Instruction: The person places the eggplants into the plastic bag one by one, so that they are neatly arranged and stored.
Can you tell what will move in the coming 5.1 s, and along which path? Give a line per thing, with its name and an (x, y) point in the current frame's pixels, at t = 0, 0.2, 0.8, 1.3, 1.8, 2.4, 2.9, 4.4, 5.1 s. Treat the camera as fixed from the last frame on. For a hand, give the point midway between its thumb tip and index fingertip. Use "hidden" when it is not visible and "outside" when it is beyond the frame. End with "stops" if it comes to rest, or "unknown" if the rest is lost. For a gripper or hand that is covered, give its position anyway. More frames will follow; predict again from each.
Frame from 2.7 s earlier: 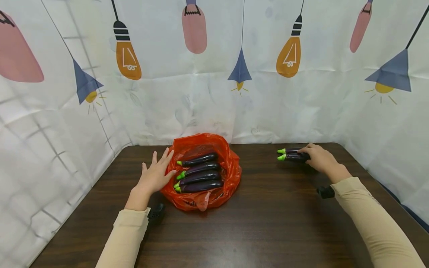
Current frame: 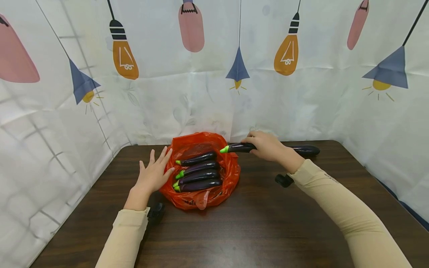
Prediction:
dark purple eggplant with green stem: (241, 148) (236, 148) (220, 151) (210, 151) (200, 153) (196, 154) (195, 155) (197, 150) (196, 151)
right hand: (240, 149) (235, 149) (219, 150) (209, 151) (200, 152) (194, 153) (193, 153) (193, 146) (193, 147)

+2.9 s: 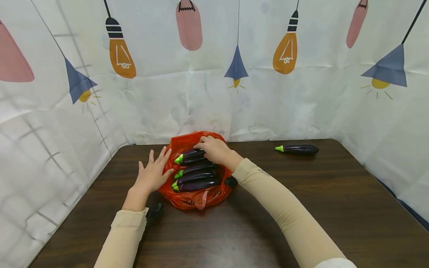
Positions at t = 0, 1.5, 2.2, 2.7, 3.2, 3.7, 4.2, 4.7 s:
right hand: (191, 152) (191, 146) (191, 146) (191, 149) (193, 149) (195, 146) (198, 147) (205, 148)

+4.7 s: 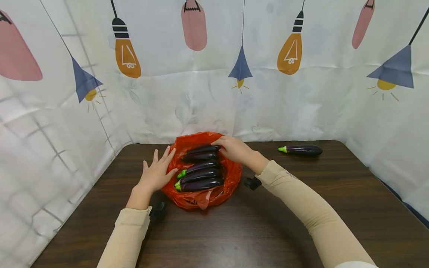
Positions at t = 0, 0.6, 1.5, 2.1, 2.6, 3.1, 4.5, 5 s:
right hand: (208, 148) (220, 149) (249, 150) (271, 149) (287, 149) (294, 149) (299, 148) (300, 148)

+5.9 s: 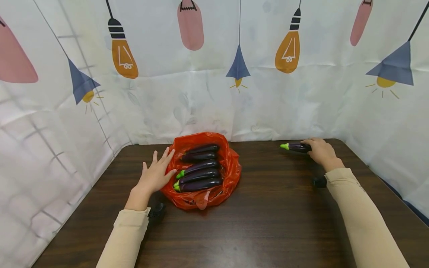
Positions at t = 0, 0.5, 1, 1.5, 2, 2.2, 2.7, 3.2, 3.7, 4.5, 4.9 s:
dark purple eggplant with green stem: (301, 147) (300, 146) (292, 147) (281, 147) (267, 146) (262, 145) (246, 147) (231, 149) (220, 149) (203, 153) (201, 150)
right hand: (302, 148) (300, 147) (292, 148) (280, 148) (267, 147) (261, 147) (245, 148) (231, 150) (219, 149) (201, 152) (197, 150)

